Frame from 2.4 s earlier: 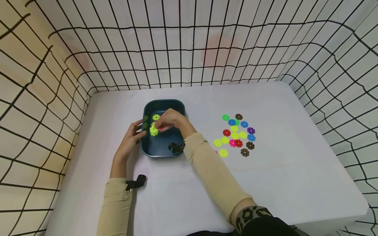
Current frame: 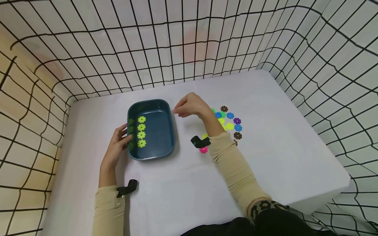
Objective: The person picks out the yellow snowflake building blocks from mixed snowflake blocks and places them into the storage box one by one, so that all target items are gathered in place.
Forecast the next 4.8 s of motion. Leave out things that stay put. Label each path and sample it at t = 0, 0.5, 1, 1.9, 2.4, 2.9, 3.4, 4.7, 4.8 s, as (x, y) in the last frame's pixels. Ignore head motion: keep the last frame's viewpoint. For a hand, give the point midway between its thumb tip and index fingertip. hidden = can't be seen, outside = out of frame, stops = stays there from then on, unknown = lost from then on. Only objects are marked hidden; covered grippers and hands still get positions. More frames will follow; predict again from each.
right hand: (177, 112) (214, 116) (221, 119) (229, 118) (232, 120) (231, 120) (224, 120) stops

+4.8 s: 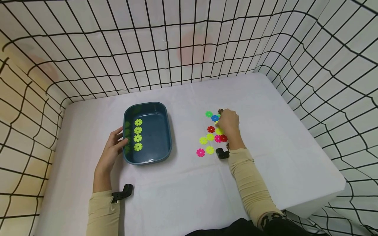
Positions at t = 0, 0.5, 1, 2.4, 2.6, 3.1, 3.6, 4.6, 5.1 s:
yellow snowflake block: (217, 124) (218, 124) (212, 121) (170, 111) (164, 112) (148, 112) (143, 113) (145, 119) (146, 120)
right hand: (220, 123) (222, 121) (216, 119) (174, 108) (168, 108) (152, 109) (147, 110) (149, 116) (152, 116)

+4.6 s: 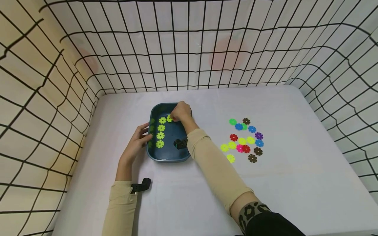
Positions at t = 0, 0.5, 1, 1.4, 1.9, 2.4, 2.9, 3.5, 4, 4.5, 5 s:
right hand: (175, 116) (178, 116) (176, 116) (175, 112) (182, 109) (198, 106) (212, 112) (233, 117) (246, 124) (252, 131) (256, 137)

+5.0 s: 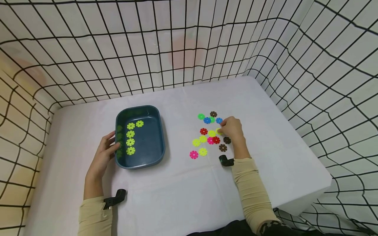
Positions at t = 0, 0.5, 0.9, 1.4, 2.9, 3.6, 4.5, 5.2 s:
yellow snowflake block: (219, 131) (218, 131) (218, 131) (220, 132) (173, 118) (147, 120) (136, 128) (136, 131)
right hand: (222, 128) (221, 130) (221, 130) (222, 130) (176, 115) (149, 117) (139, 125) (139, 127)

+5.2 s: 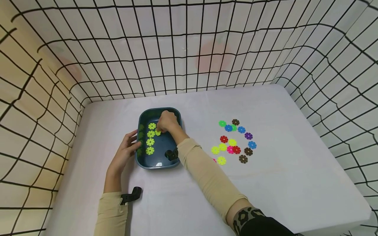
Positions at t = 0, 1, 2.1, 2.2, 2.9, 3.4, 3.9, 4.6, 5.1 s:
right hand: (161, 128) (161, 128) (193, 122) (198, 123) (219, 134) (234, 139) stops

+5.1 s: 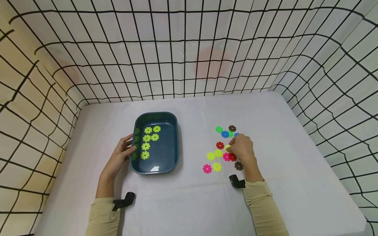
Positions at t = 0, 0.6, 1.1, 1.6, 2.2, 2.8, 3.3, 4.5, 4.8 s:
yellow snowflake block: (228, 147) (223, 142) (206, 131) (189, 127) (172, 126) (158, 128) (150, 135) (153, 144) (153, 144)
right hand: (230, 147) (227, 140) (210, 128) (194, 123) (177, 122) (162, 125) (156, 131) (158, 140) (157, 137)

